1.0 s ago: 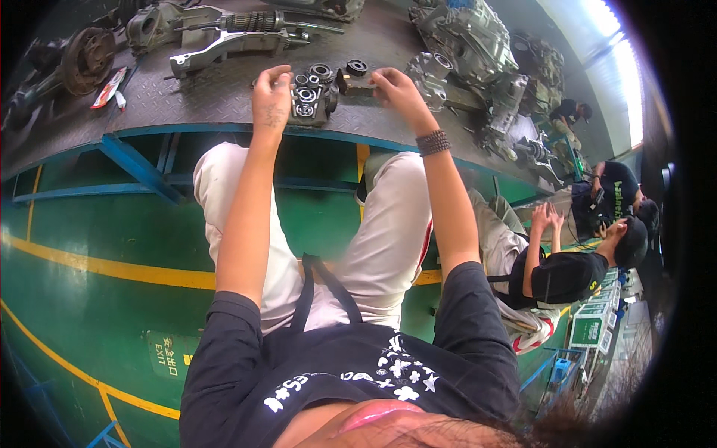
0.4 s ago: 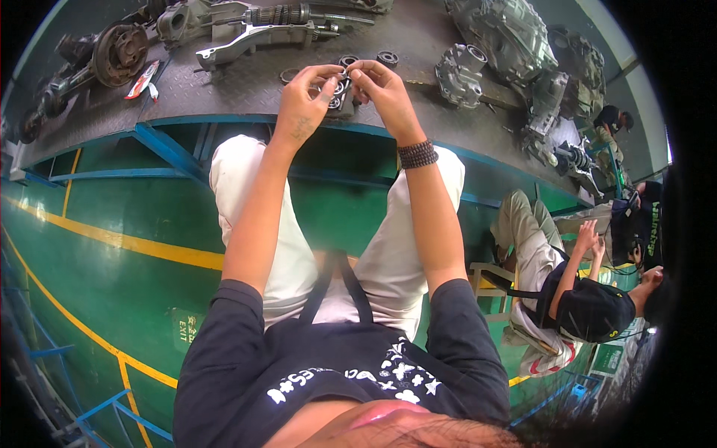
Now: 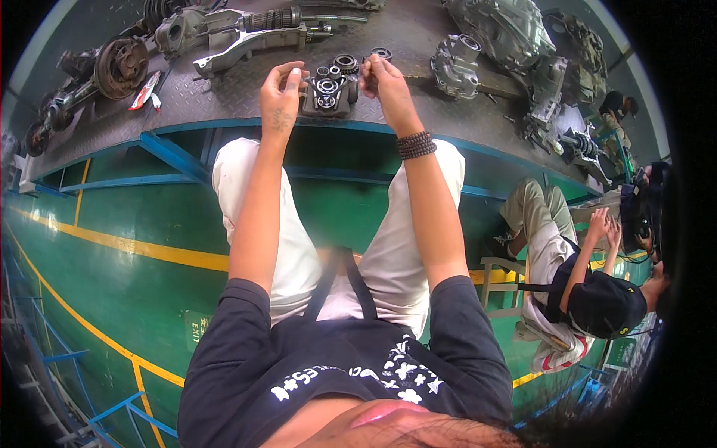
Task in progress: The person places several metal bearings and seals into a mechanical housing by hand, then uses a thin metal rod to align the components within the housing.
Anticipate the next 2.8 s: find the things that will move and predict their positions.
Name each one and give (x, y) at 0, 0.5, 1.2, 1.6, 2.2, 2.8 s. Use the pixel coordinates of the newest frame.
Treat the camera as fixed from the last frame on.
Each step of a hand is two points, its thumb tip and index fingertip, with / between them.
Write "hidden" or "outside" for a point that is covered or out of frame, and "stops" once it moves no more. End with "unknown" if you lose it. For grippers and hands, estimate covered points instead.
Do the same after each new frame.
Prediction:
thin metal rod: (365, 74) (338, 92) (342, 86) (340, 82) (351, 84) (362, 90)
left hand: (299, 67)/(302, 60) (340, 80)/(338, 70) (328, 72)/(329, 71) (324, 70)/(329, 76) (317, 71)/(318, 71) (324, 70)/(325, 65)
right hand: (369, 53)/(362, 67) (348, 59)/(353, 89) (346, 63)/(343, 74) (337, 77)/(334, 67) (366, 62)/(357, 57) (360, 65)/(354, 61)

